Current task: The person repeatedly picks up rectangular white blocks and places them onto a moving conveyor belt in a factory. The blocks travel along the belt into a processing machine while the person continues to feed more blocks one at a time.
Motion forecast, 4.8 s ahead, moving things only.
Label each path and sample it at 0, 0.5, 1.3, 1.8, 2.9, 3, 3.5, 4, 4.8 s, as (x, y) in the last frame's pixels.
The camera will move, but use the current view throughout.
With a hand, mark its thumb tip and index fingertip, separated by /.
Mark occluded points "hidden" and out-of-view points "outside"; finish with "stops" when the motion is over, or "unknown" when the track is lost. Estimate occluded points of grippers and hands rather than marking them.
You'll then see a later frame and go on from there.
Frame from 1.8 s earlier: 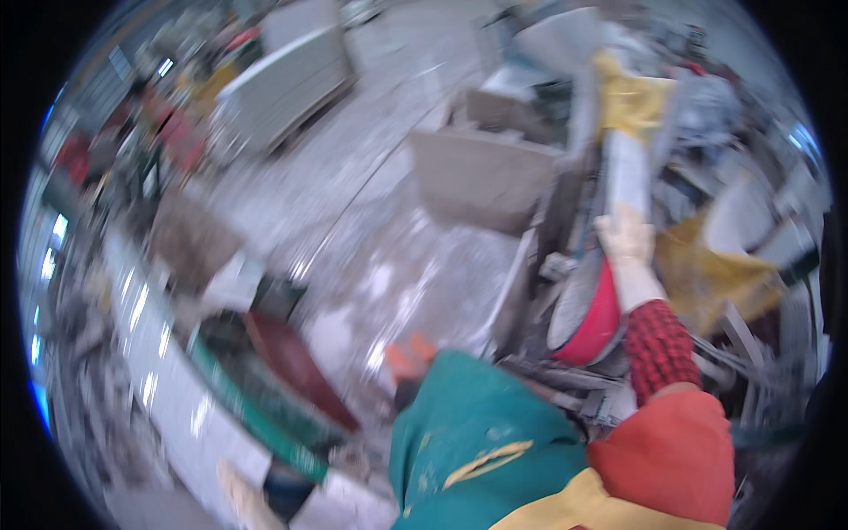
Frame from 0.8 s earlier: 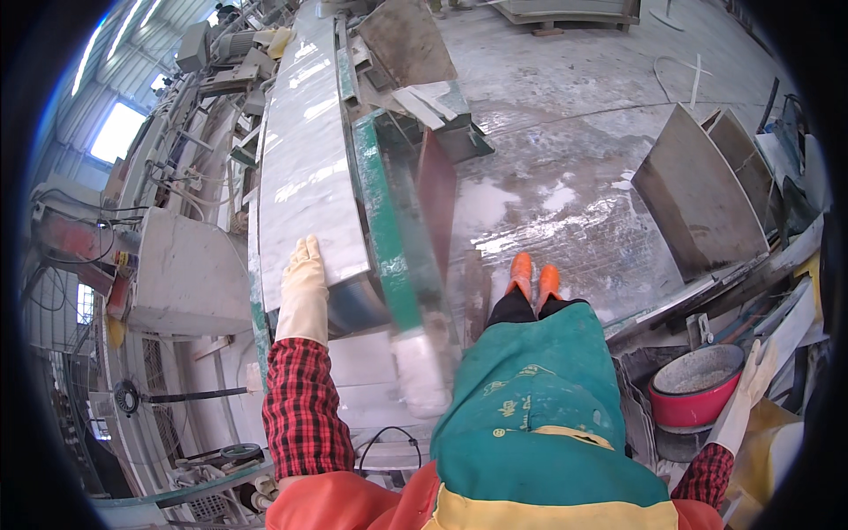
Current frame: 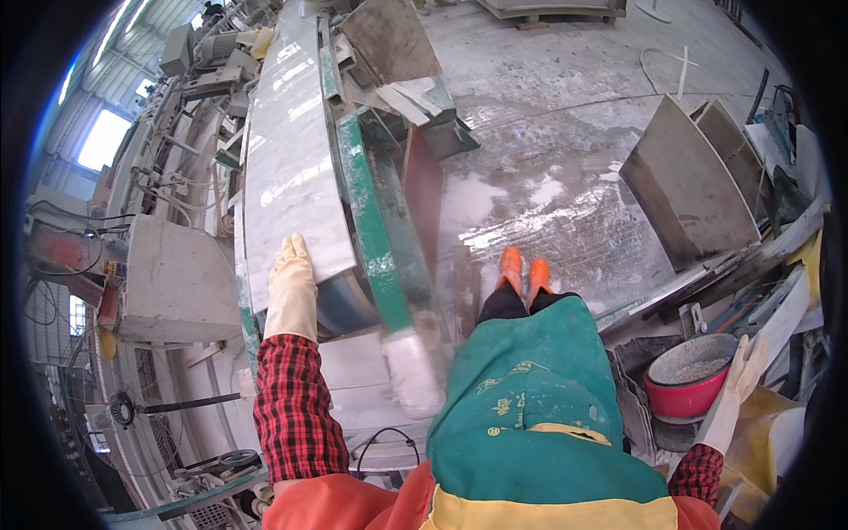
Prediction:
white rectangular marble tile: (778, 326) (774, 327) (769, 335) (763, 341) (767, 347) (770, 341) (634, 196) (309, 296) (313, 282)
right hand: (748, 341)/(763, 333) (745, 344)/(760, 335) (737, 349)/(752, 340) (732, 353)/(747, 344) (743, 365)/(762, 356) (749, 366)/(765, 356) (662, 284)/(659, 203) (437, 283)/(400, 253) (629, 265)/(631, 232)

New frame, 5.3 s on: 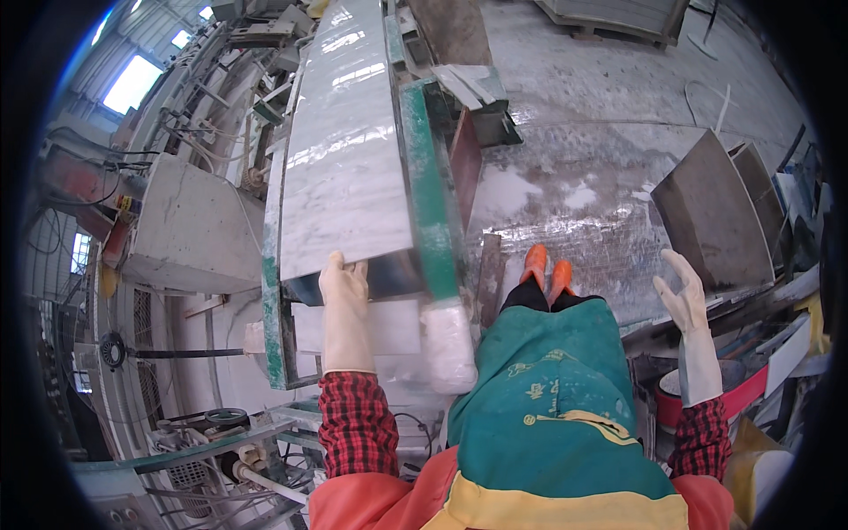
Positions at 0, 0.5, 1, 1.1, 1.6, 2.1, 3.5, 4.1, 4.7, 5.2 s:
white rectangular marble tile: (347, 238) (346, 237) (345, 231) (345, 231) (346, 226) (343, 216) (343, 211) (343, 208) stops
left hand: (334, 251)/(343, 249) (343, 273)/(323, 262) (349, 246)/(349, 206) (347, 245)/(349, 203) (339, 251)/(346, 199) (341, 262)/(339, 200) (335, 249)/(333, 191) (335, 246)/(332, 189) stops
right hand: (663, 284)/(668, 254) (709, 304)/(718, 280) (758, 333)/(769, 319) (770, 338)/(782, 330) (768, 355)/(776, 358) stops

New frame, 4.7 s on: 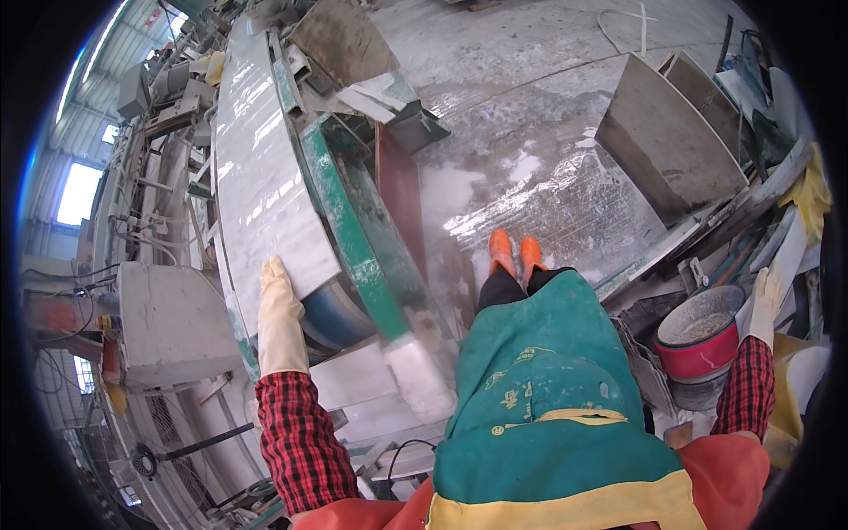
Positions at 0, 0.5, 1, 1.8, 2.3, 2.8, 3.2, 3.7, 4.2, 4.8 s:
white rectangular marble tile: (783, 262) (782, 264) (776, 276) (455, 222) (303, 393) (314, 397) (323, 403) (328, 416) stops
white rectangular marble tile: hidden hidden hidden (791, 275) (791, 275) (791, 275) (791, 275) (791, 275) (806, 266) (813, 273)
left hand: (291, 305)/(272, 257) (296, 306)/(273, 251) (296, 296)/(277, 251) (478, 267)/(474, 239) (308, 383)/(314, 372) (316, 385)/(332, 381) (329, 394)/(315, 393) (333, 363)/(316, 342) (405, 245)/(396, 220) (400, 246)/(394, 228)
right hand: (766, 269)/(777, 259) (764, 269)/(775, 261) (748, 296)/(769, 287) (555, 255)/(514, 209) (455, 274)/(424, 246) (588, 241)/(580, 211) (622, 238)/(616, 209) (773, 260)/(784, 253) (771, 271)/(778, 275) (768, 276)/(776, 273)

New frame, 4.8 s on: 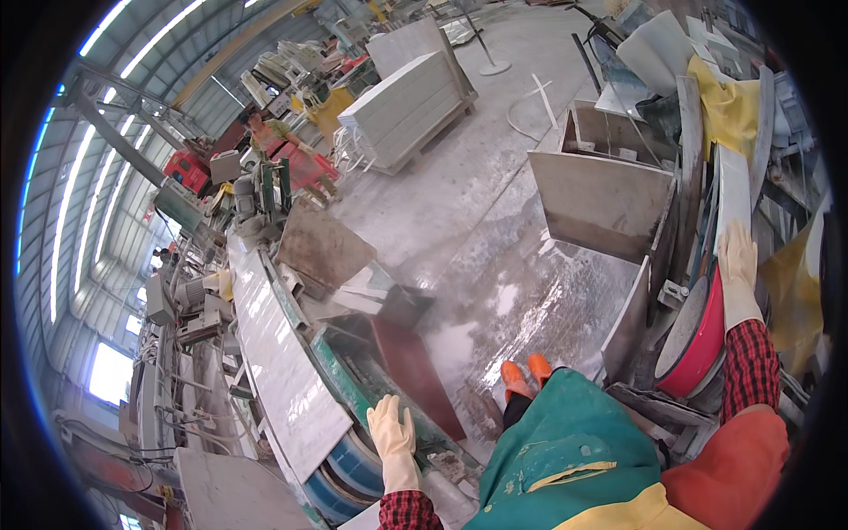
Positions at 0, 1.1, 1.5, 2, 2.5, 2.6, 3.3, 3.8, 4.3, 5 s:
white rectangular marble tile: (734, 205) (731, 214) (729, 219) (728, 224) (726, 228) (726, 229) (720, 236) (713, 246) (711, 257) (714, 304)
right hand: (728, 236)/(735, 223) (727, 252)/(733, 238) (726, 258)/(730, 243) (724, 266)/(730, 248) (722, 275)/(728, 255) unknown

